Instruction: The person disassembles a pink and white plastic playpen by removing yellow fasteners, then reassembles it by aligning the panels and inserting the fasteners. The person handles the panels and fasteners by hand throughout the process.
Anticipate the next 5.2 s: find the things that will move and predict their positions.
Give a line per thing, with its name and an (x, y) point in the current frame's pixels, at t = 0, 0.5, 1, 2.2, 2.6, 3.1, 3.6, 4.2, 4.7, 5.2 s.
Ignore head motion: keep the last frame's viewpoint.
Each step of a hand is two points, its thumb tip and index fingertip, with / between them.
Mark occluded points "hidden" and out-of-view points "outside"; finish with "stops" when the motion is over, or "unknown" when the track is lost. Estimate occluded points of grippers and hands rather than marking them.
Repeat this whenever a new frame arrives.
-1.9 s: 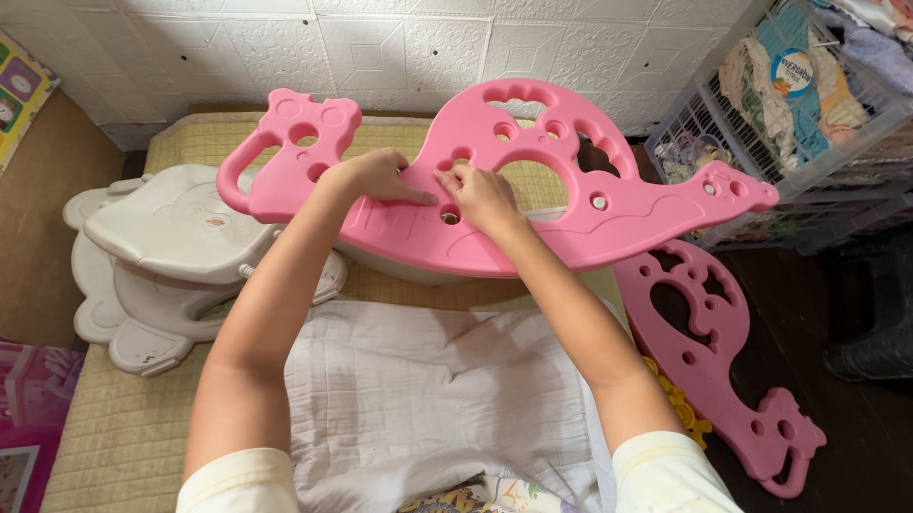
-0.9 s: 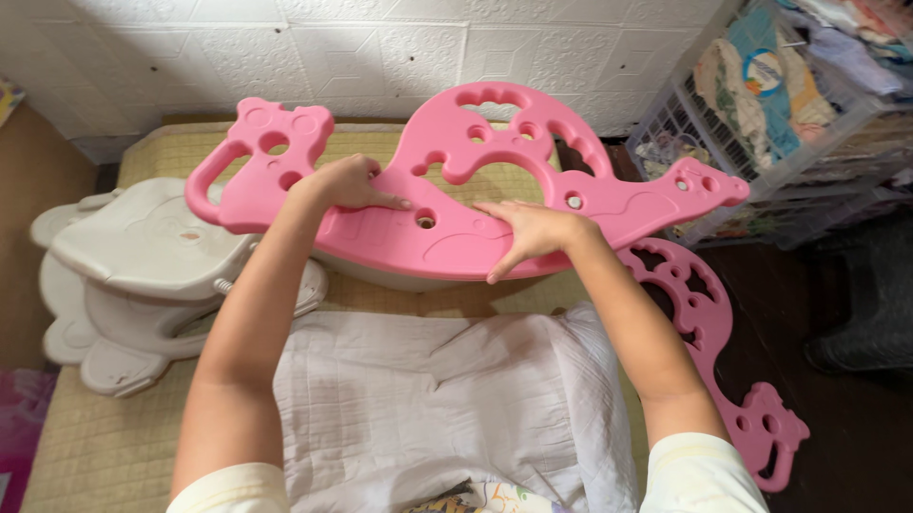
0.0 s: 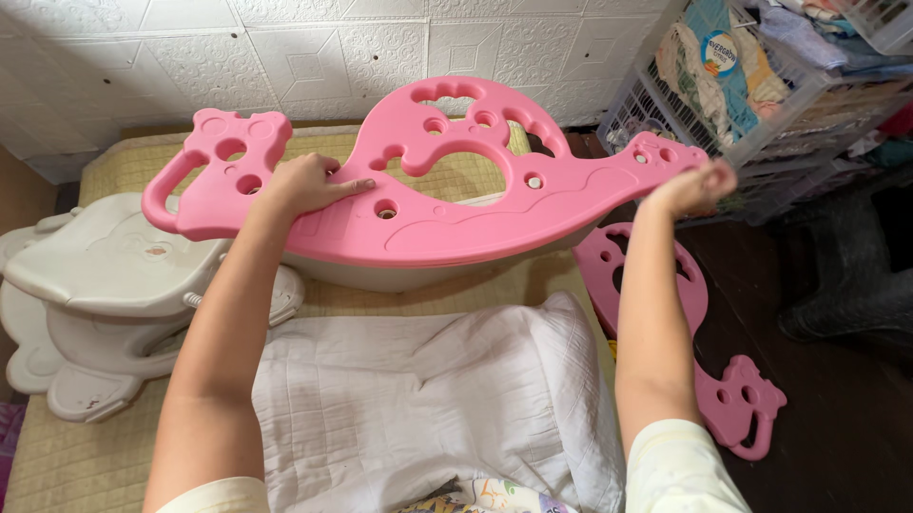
pink side panel: (431, 221) (433, 222) (432, 236) (408, 244) (422, 242) (421, 240) (421, 239) (418, 235) (417, 242) (417, 246)
white ribbed base panel: (399, 278) (416, 285) (412, 306) (428, 311) (456, 308) (445, 308) (444, 306) (446, 305) (415, 320) (486, 246)
yellow plastic fastener: hidden hidden hidden hidden hidden hidden hidden (681, 271) (659, 191) (649, 201)
left hand: (372, 190)/(335, 179) (368, 187)/(334, 181) (371, 201)/(332, 201) (456, 229)/(441, 190) (526, 282)/(513, 208) (524, 280)/(508, 204) (524, 279)/(509, 203) (524, 265)/(494, 201) (521, 275)/(485, 231) (519, 264)/(475, 245)
right hand: (709, 160)/(712, 152) (623, 176)/(636, 165) (631, 188)/(630, 183) (571, 241)/(569, 206) (639, 244)/(644, 226) (639, 367)/(634, 356) (620, 369)/(617, 352) (670, 283)/(681, 268) (660, 200)/(655, 181) (656, 206)/(637, 193)

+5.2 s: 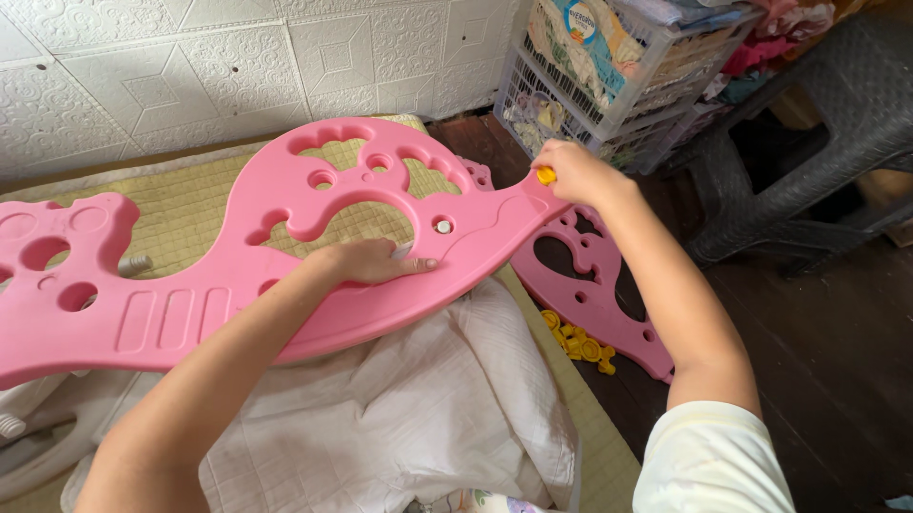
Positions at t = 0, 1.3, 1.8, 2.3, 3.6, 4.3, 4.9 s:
right hand: (554, 179)/(534, 169) (560, 179)/(549, 165) (543, 167)/(561, 182) (551, 185)/(551, 169) (542, 174)/(558, 174) (553, 190)/(545, 173) (537, 174)/(557, 175)

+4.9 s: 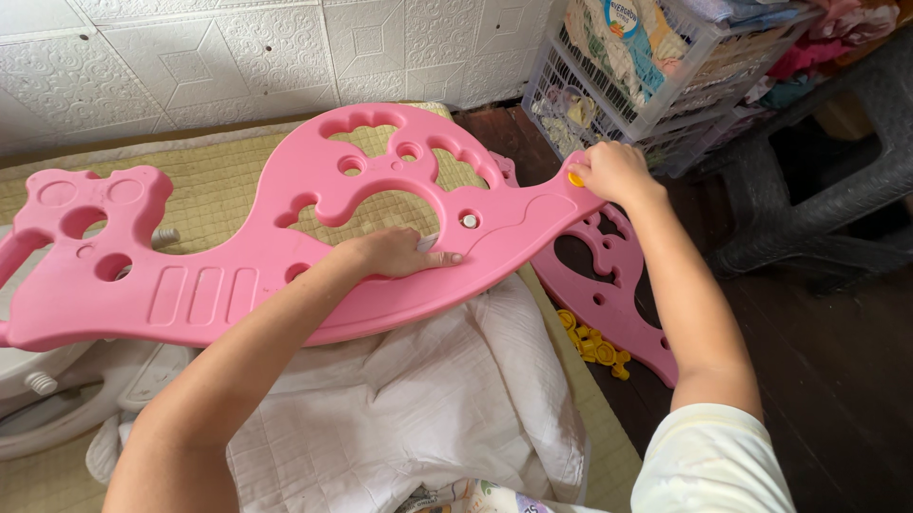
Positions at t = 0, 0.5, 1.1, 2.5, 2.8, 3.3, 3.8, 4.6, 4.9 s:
pink side panel: (351, 256) (351, 257) (349, 258) (348, 257) (348, 256) (348, 259) (345, 260) (354, 268) (363, 277)
yellow plastic fastener: hidden hidden hidden hidden hidden hidden hidden (641, 172) (477, 182)
left hand: (459, 263)/(415, 251) (459, 264)/(414, 254) (458, 263)/(411, 252) (455, 262)/(410, 248) (456, 259)/(413, 244) (452, 259)/(411, 249) (450, 260)/(409, 246) (452, 259)/(413, 251) (426, 233)/(401, 197)
right hand: (569, 169)/(590, 172) (574, 165)/(593, 175) (588, 183)/(578, 165) (570, 180)/(584, 172) (597, 167)/(608, 154) (598, 309)/(597, 306) (591, 326)/(601, 327) (640, 176)/(643, 163) (476, 186)/(472, 166)

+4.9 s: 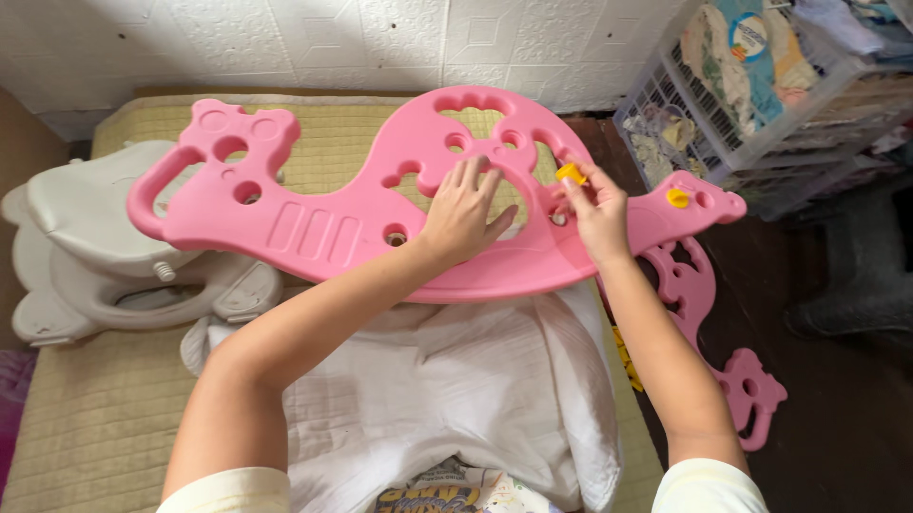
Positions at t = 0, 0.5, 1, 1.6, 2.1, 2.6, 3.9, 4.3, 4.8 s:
yellow plastic fastener: (571, 175) (561, 186) (576, 209) (568, 212) (564, 213) stops
left hand: (511, 213)/(495, 174) (411, 184)/(369, 162) (393, 175)/(368, 176) stops
right hand: (569, 179)/(569, 158) (559, 199)/(564, 179) (583, 224)/(577, 200) (570, 223)/(574, 208) (558, 213)/(579, 212) (563, 208)/(578, 207) (563, 207)/(577, 217) (572, 221)/(561, 203) (562, 205)/(578, 211)

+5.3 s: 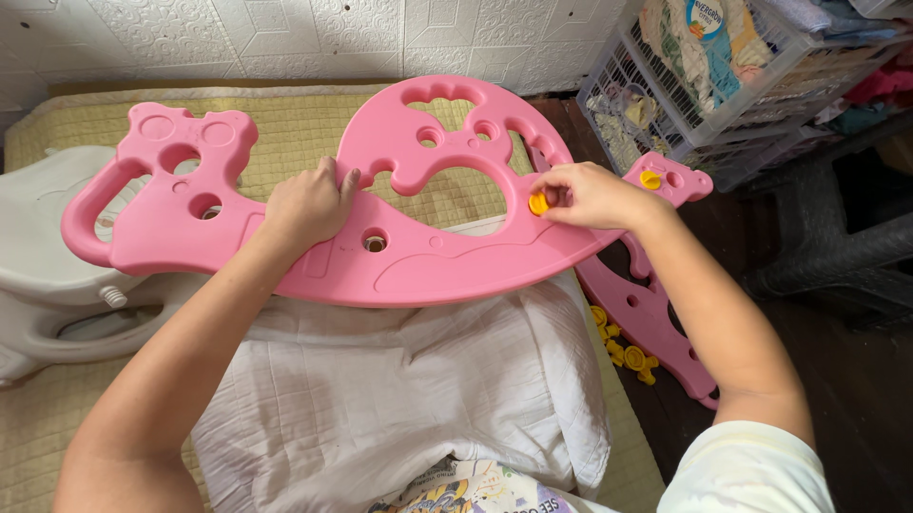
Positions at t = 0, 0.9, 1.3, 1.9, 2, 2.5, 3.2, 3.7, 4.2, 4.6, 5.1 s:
right hand: (546, 214)/(535, 194) (536, 200)/(551, 207) (550, 215)/(533, 191) (536, 200)/(551, 211) (536, 200)/(547, 208) (546, 215)/(540, 194) (532, 196)/(551, 204) (534, 191)/(551, 208) (538, 222)/(536, 198) (530, 222)/(543, 205) (527, 216)/(545, 207)

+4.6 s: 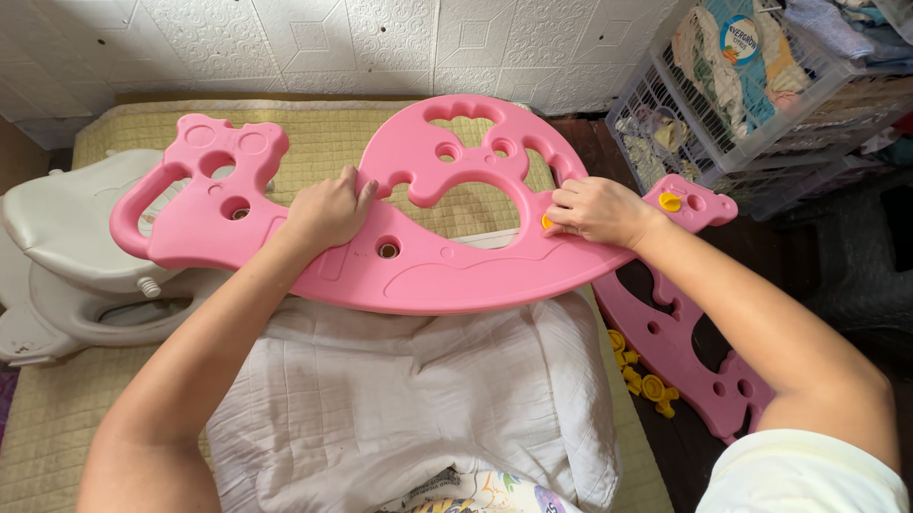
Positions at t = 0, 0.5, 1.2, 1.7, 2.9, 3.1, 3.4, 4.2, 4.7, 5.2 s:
pink side panel: (432, 249) (435, 250) (440, 245) (442, 243) (442, 290) (436, 269) (434, 243) (458, 236) (422, 253) (418, 260)
white ribbed base panel: (488, 239) (491, 240) (495, 235) (495, 236) (405, 245) (358, 184) (396, 119) (462, 122) (401, 164) (400, 178)
left hand: (374, 186)/(351, 186) (375, 186)/(352, 186) (277, 177)/(247, 156) (172, 233)/(185, 268) (201, 220)/(215, 217) (192, 218)/(205, 214) (196, 208)/(183, 161) (277, 196)/(254, 162) (247, 223)/(223, 202) (242, 236)/(223, 217)
right hand: (548, 238)/(562, 221) (546, 232)/(565, 224) (639, 194)/(665, 172) (647, 179)/(710, 184) (691, 148)/(707, 169) (709, 118)/(712, 126) (671, 122)/(684, 118) (658, 172)/(654, 166) (580, 212)/(576, 214) (627, 156)/(653, 135)

